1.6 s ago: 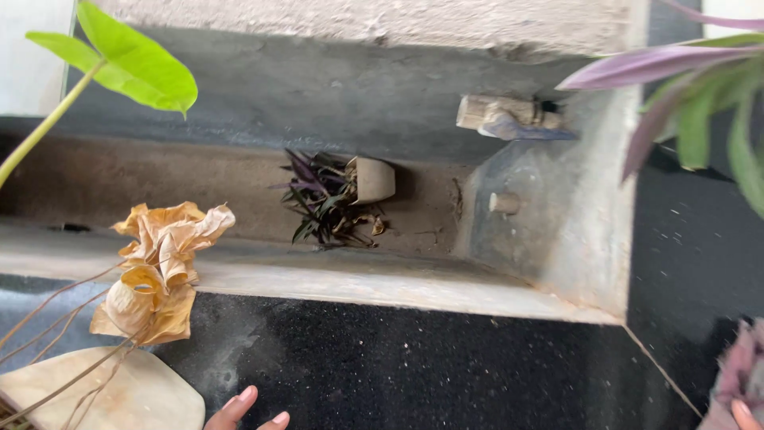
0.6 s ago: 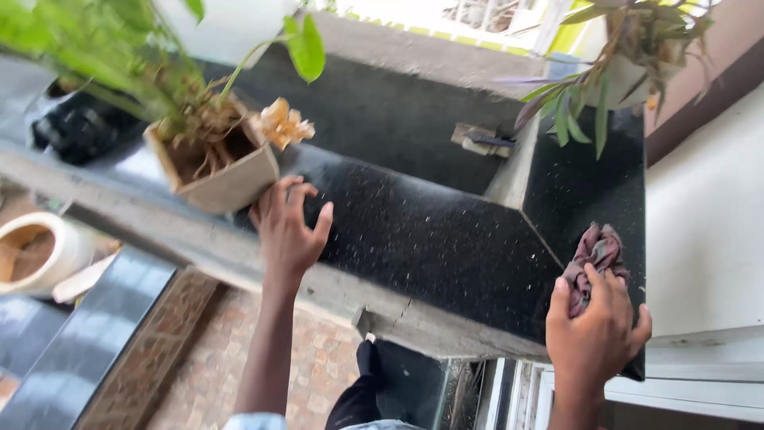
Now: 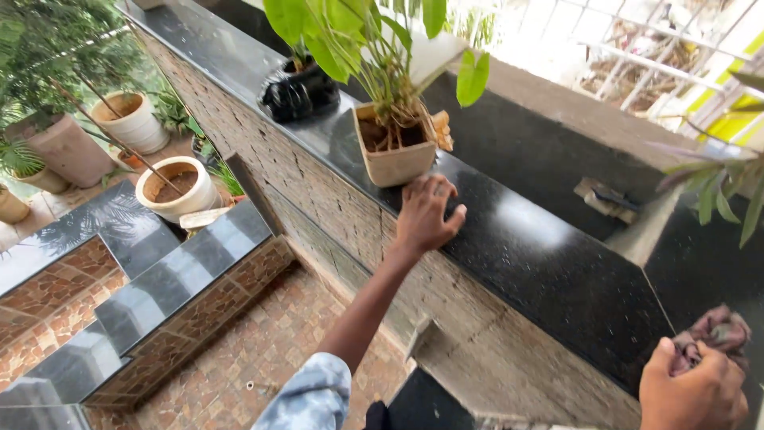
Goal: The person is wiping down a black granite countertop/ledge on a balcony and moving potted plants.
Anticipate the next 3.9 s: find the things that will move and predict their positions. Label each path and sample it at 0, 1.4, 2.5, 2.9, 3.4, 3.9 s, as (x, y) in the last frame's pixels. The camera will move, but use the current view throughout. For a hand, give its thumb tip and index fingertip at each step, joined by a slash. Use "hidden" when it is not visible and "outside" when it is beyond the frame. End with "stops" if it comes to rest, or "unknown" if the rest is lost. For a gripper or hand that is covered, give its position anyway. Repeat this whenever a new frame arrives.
pink-grey cleaning cloth: (709, 338) (556, 227) (485, 197) (542, 230) (646, 285) (472, 209)
left hand: (462, 211)/(451, 195) (459, 204)/(450, 191) (458, 206)/(449, 191) (453, 205)/(446, 191) (453, 205)/(447, 191) (443, 206)/(445, 185)
right hand: (667, 358)/(691, 364) (510, 249)/(533, 242) (462, 224)/(475, 208) (529, 263)/(535, 243) (609, 304)/(617, 292) (475, 244)/(471, 224)

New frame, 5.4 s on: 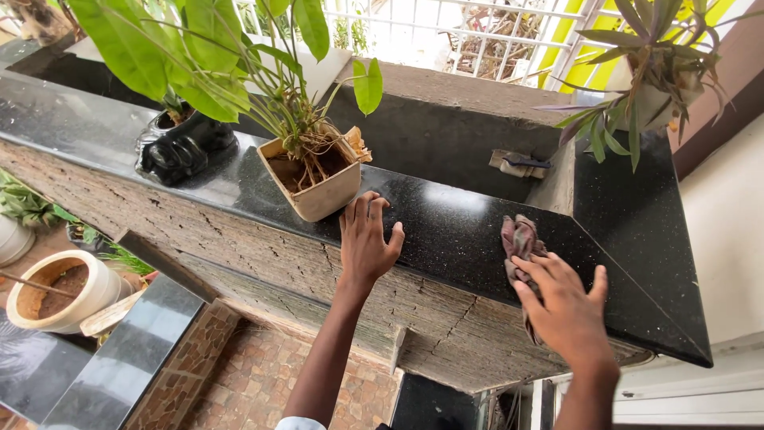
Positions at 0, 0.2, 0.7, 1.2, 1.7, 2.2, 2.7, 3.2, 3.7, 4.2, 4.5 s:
pink-grey cleaning cloth: (523, 253) (570, 279) (599, 308) outside outside outside outside outside outside outside outside
left hand: (396, 226)/(385, 207) (396, 225)/(386, 206) (400, 221)/(391, 204) (404, 222)/(399, 208) (387, 200)/(378, 173) outside outside outside outside outside (440, 390)/(433, 353)
right hand: (520, 284)/(519, 261) (563, 304)/(571, 282) (585, 334)/(587, 320) outside outside outside outside outside outside outside outside

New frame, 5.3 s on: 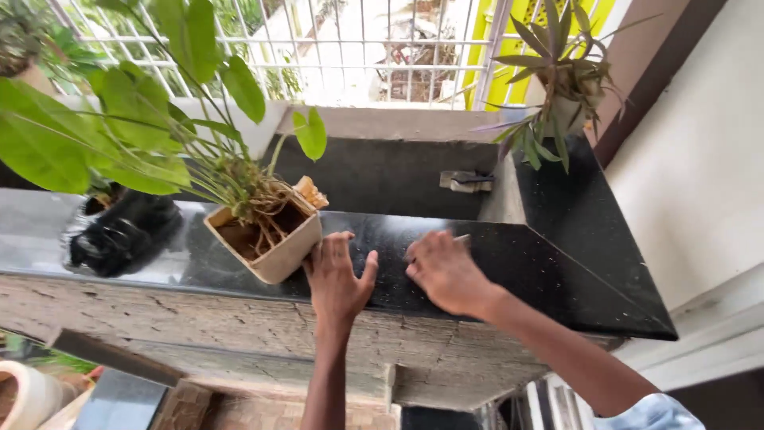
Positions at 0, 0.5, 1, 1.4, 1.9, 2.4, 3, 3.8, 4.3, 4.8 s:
pink-grey cleaning cloth: (439, 251) (590, 229) (507, 269) (566, 237) (448, 278) (494, 250) (555, 273) (484, 255) (556, 238) (466, 279)
right hand: (411, 272)/(413, 255) (563, 233)/(561, 219) (507, 299)/(488, 279) (534, 248)/(544, 225) (457, 306)/(439, 281) (495, 265)/(479, 251) (554, 290)/(551, 264) (485, 272)/(479, 241) (542, 253)/(555, 230) (472, 302)/(462, 273)

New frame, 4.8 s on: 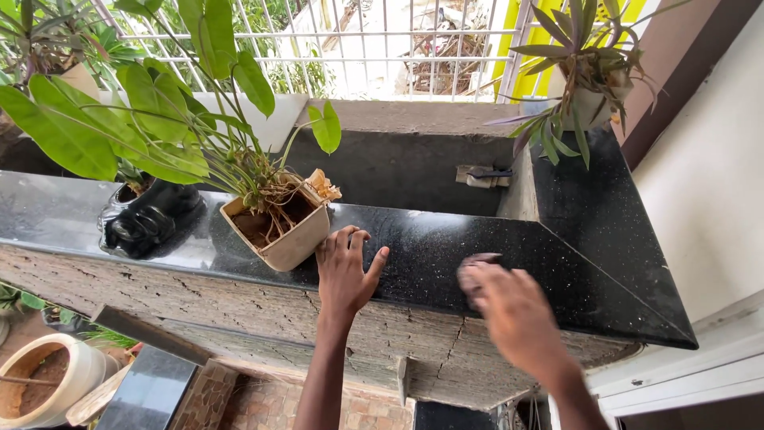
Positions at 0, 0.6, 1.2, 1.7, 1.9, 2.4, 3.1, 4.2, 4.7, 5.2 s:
pink-grey cleaning cloth: (477, 275) (574, 243) (546, 247) (545, 245) (545, 246) (534, 243) (448, 273) (406, 272) (473, 233) (385, 255)
left hand: (385, 250)/(366, 239) (386, 252)/(365, 240) (384, 252)/(366, 239) (383, 252)/(366, 238) (383, 252)/(366, 239) (383, 253)/(364, 239) (384, 253)/(365, 232) (371, 243)/(361, 231) (375, 243)/(362, 229) (372, 245)/(356, 224)
right hand: (482, 298)/(473, 269) (570, 246)/(578, 233) (545, 258)/(544, 236) (544, 258)/(543, 235) (544, 257)/(543, 235) (532, 250)/(532, 220) (446, 293)/(438, 269) (411, 283)/(397, 257) (473, 231)/(475, 221) (393, 273)/(372, 249)

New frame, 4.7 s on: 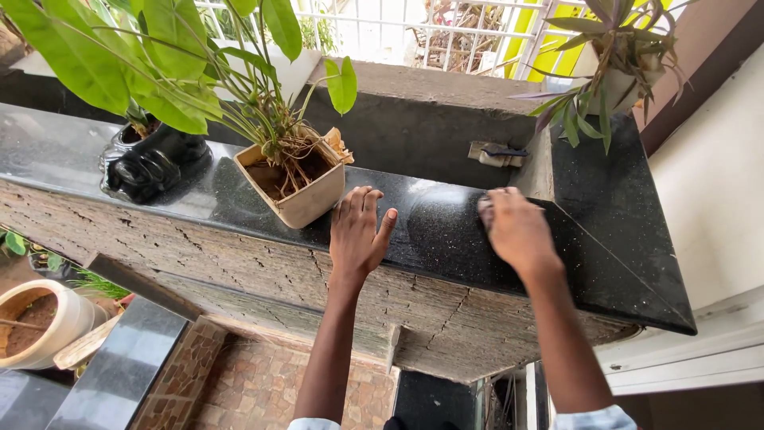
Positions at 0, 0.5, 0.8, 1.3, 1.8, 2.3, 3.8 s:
pink-grey cleaning cloth: (491, 211) (400, 224) (415, 213) (408, 233) (400, 241) (404, 253) (575, 246)
right hand: (492, 209)/(493, 199) (406, 243)/(387, 216) (430, 216)/(403, 197) (421, 240)/(389, 218) (415, 242)/(385, 222) (413, 257)/(383, 239) (587, 263)/(583, 234)

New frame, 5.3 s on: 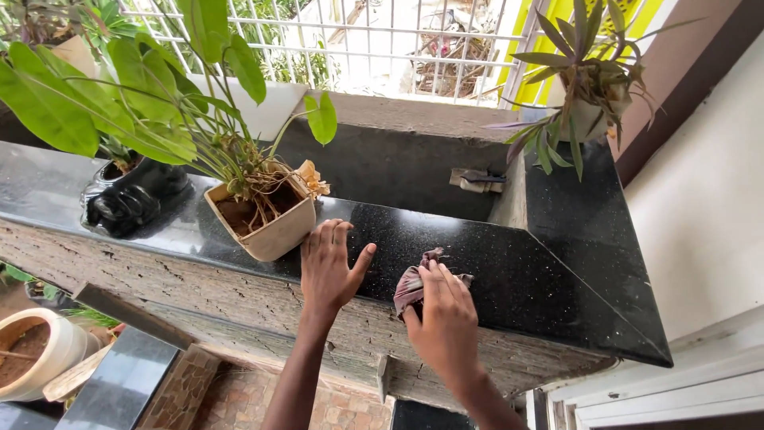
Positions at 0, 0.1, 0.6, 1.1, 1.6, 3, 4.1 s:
pink-grey cleaning cloth: (421, 282) (431, 281) (598, 297) (492, 260) (454, 293) (526, 271) (493, 256)
right hand: (410, 303)/(427, 267) (423, 298)/(441, 266) (595, 301)/(609, 288) (486, 268)/(503, 236) (458, 308)/(454, 273) (530, 285)/(537, 250) (504, 267)/(481, 231)

